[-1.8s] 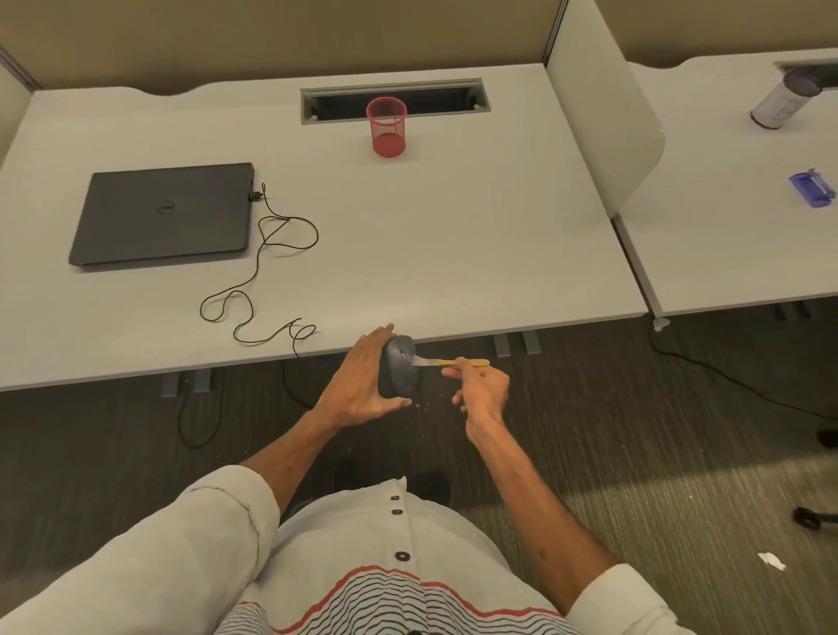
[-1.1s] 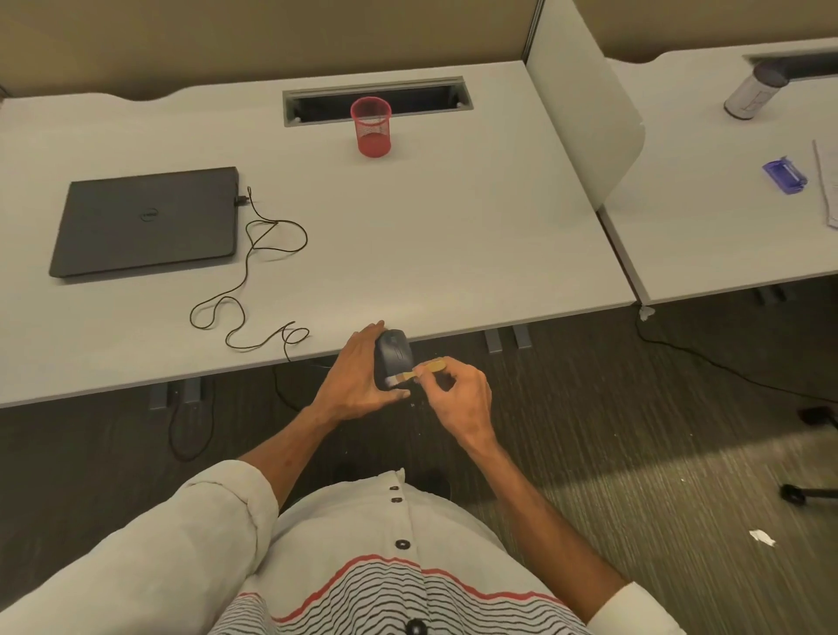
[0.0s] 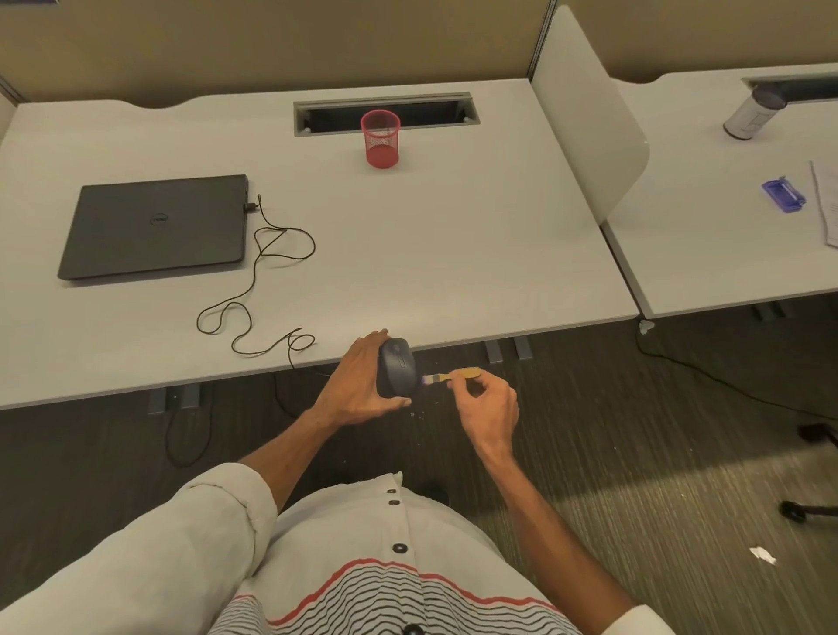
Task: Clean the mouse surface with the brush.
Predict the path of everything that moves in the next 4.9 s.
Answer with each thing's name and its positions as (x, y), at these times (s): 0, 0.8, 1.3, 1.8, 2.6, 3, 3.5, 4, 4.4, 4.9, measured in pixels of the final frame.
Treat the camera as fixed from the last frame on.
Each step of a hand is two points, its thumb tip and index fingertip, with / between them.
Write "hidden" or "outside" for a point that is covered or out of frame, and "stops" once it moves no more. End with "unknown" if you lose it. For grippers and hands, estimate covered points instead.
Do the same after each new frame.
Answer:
small yellow-handled brush: (452, 376) (428, 363) (412, 387) (421, 375) (416, 353) (418, 351) (418, 353) (434, 344) (420, 360) (416, 357)
right hand: (455, 375)/(456, 378) (430, 365)/(434, 364) (412, 391)/(412, 385) (427, 372)/(423, 373) (427, 354)/(421, 354) (428, 352)/(419, 351) (426, 355)/(414, 353) (441, 340)/(436, 341) (425, 358)/(429, 356) (418, 357)/(421, 354)

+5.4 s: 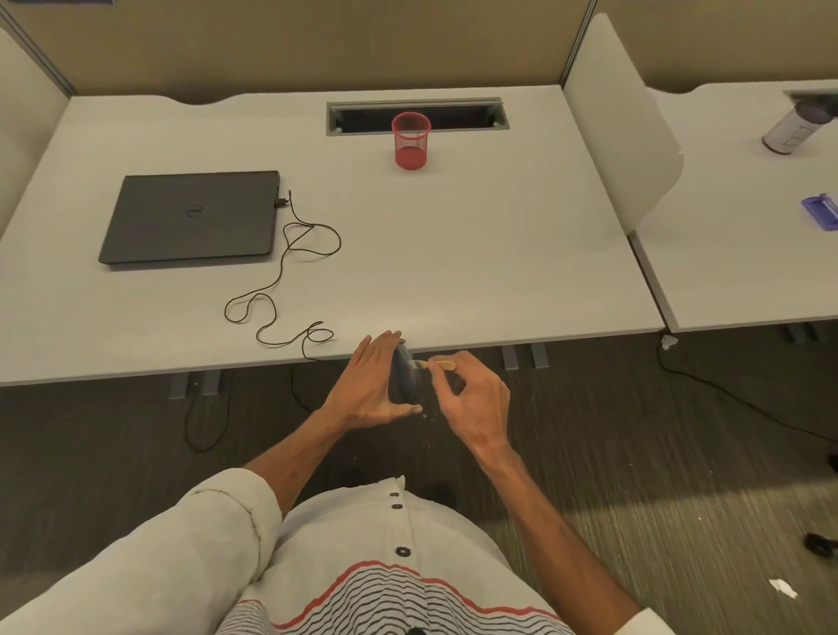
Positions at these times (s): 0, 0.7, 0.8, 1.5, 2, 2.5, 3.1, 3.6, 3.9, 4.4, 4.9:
small yellow-handled brush: (431, 365) (431, 366) (432, 381) (462, 376) (456, 367) (420, 356) (416, 350) (414, 355) (410, 380) (413, 372) (416, 365)
right hand: (434, 367)/(438, 364) (432, 366)/(435, 365) (434, 375)/(439, 380) (471, 375)/(466, 376) (462, 367)/(461, 363) (423, 364)/(421, 352) (416, 355)/(414, 345) (417, 360)/(414, 350) (407, 381)/(408, 383) (412, 374)/(410, 372) (418, 369)/(412, 360)

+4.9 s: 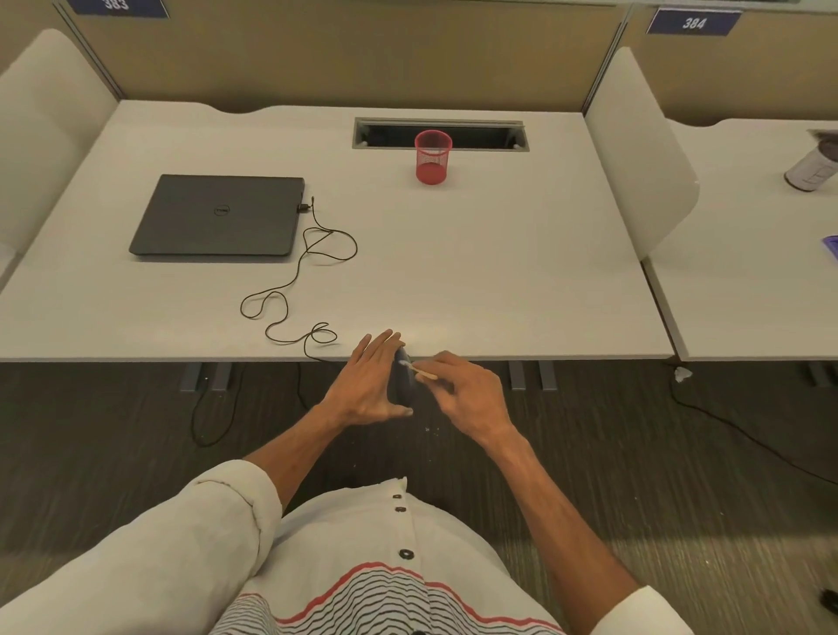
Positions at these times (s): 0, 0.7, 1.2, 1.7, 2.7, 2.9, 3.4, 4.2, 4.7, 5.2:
small yellow-handled brush: (419, 371) (415, 379) (442, 364) (422, 363) (404, 370) (412, 365) (437, 344) (423, 340) (422, 363) (422, 366)
left hand: (420, 408)/(401, 335) (421, 403)/(399, 331) (430, 408)/(405, 336) (431, 407)/(415, 340) (410, 411)/(398, 350) (411, 412)/(398, 353) (414, 407)/(396, 341) (410, 407)/(390, 340) stops
right hand: (421, 374)/(416, 365) (413, 381)/(410, 376) (452, 362)/(445, 361) (429, 365)/(420, 367) (413, 365)/(409, 369) (425, 361)/(419, 365) (447, 340)/(444, 345) (424, 335)/(429, 338) (423, 352)/(431, 358) (425, 354)/(433, 362)

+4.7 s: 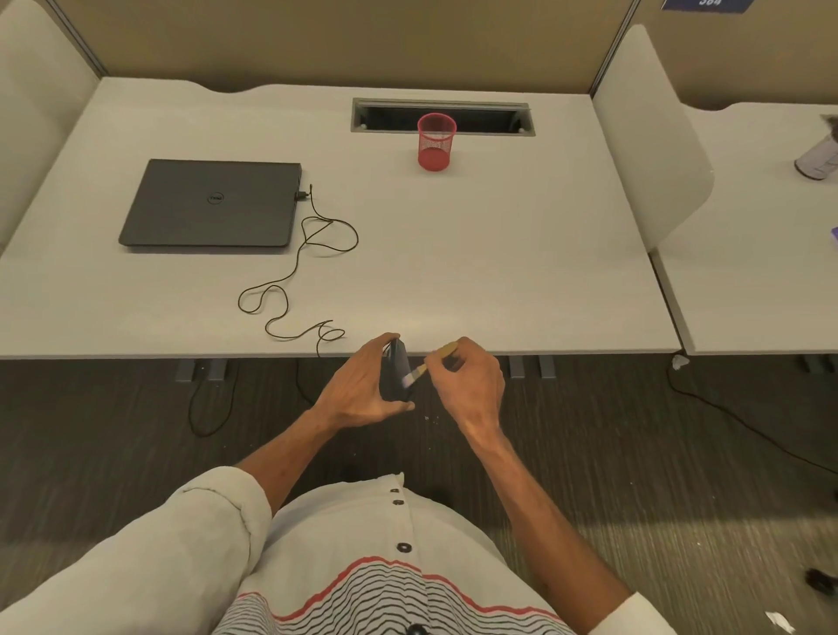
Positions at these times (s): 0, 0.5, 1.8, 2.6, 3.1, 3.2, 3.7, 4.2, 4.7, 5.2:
small yellow-handled brush: (429, 363) (429, 365) (436, 349) (455, 374) (458, 367) (452, 369) (445, 351) (433, 366) (428, 384) (425, 369)
right hand: (431, 351)/(439, 357) (433, 353)/(440, 361) (436, 342)/(436, 347) (463, 365)/(460, 376) (469, 363)/(465, 365) (464, 365)/(459, 366) (450, 348)/(449, 346) (432, 363)/(432, 364) (424, 374)/(428, 384) (426, 360)/(429, 368)

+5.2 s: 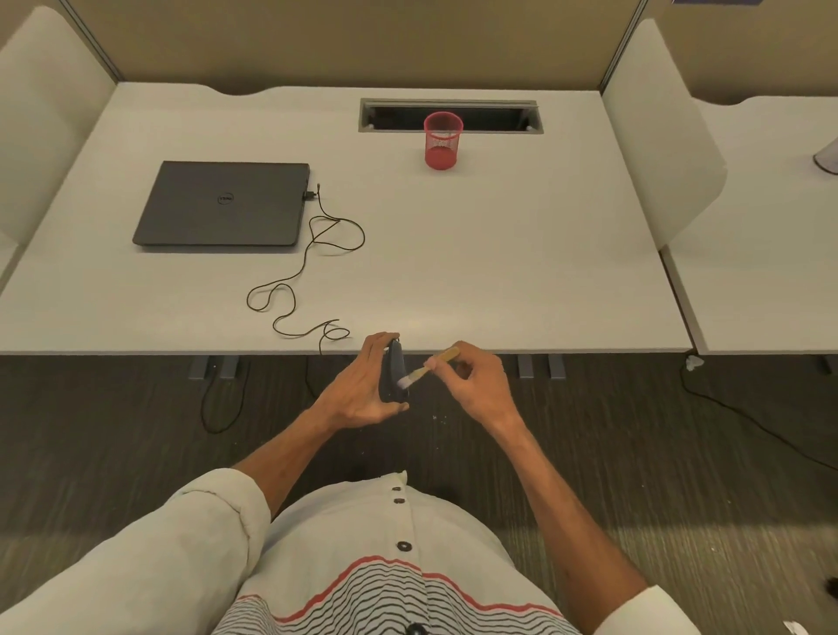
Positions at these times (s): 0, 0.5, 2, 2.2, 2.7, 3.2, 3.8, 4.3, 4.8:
small yellow-handled brush: (429, 367) (444, 351) (451, 366) (432, 367) (439, 366) (446, 364) (438, 367) (445, 358) (438, 365)
right hand: (430, 357)/(433, 365) (455, 346)/(450, 352) (462, 366)/(458, 371) (445, 363)/(437, 371) (450, 363)/(443, 370) (457, 362)/(450, 371) (449, 361)/(441, 370) (451, 354)/(447, 359) (443, 357)/(442, 360)

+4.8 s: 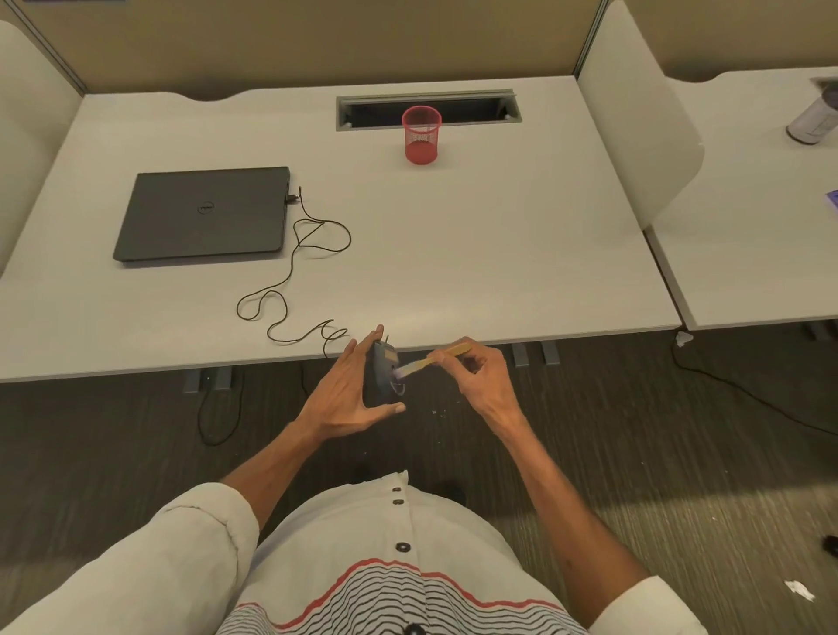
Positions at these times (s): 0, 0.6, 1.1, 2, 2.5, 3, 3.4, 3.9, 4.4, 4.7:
small yellow-handled brush: (433, 360) (436, 349) (434, 352) (438, 359) (440, 361) (442, 369) (442, 376) (447, 370) (439, 346) (439, 357)
right hand: (438, 352)/(437, 356) (440, 346)/(437, 347) (440, 346)/(435, 352) (449, 351)/(443, 361) (450, 354)/(444, 365) (451, 361)/(446, 372) (449, 367)/(445, 378) (457, 363)/(451, 373) (446, 340)/(441, 347) (446, 344)/(445, 356)

